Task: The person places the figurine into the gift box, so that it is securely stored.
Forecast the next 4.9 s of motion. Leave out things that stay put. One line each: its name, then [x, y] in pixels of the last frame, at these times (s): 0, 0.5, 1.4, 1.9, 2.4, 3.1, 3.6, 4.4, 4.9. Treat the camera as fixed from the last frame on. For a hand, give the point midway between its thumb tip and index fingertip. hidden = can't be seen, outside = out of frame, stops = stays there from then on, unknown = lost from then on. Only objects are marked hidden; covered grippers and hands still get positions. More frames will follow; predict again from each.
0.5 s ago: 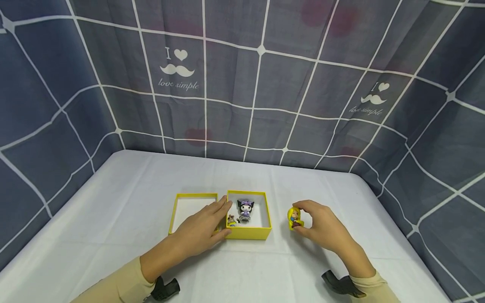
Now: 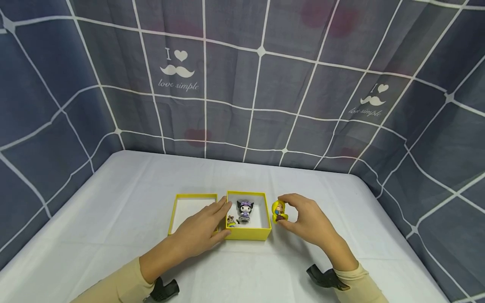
yellow-haired princess figurine: [280, 211] [266, 212] [259, 214] [258, 214] [257, 216] stops
right hand: [277, 213] [263, 212] [255, 215] [254, 217] [253, 221] [253, 222] [250, 218] [243, 205] [222, 205]

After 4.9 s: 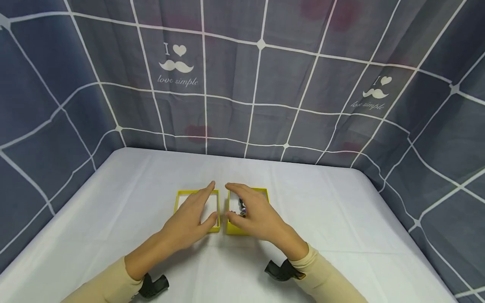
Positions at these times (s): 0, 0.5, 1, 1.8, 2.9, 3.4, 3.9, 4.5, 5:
yellow gift box lid: [197, 210] [197, 210] [196, 212] [195, 211] [209, 193] [229, 189] [240, 187] [248, 181] [252, 179]
left hand: [213, 199] [189, 194] [181, 197] [179, 200] [189, 179] [211, 173] [219, 172] [225, 173] [229, 175]
right hand: [223, 201] [201, 201] [200, 204] [202, 211] [223, 191] [245, 189] [258, 184] [267, 183] [273, 180]

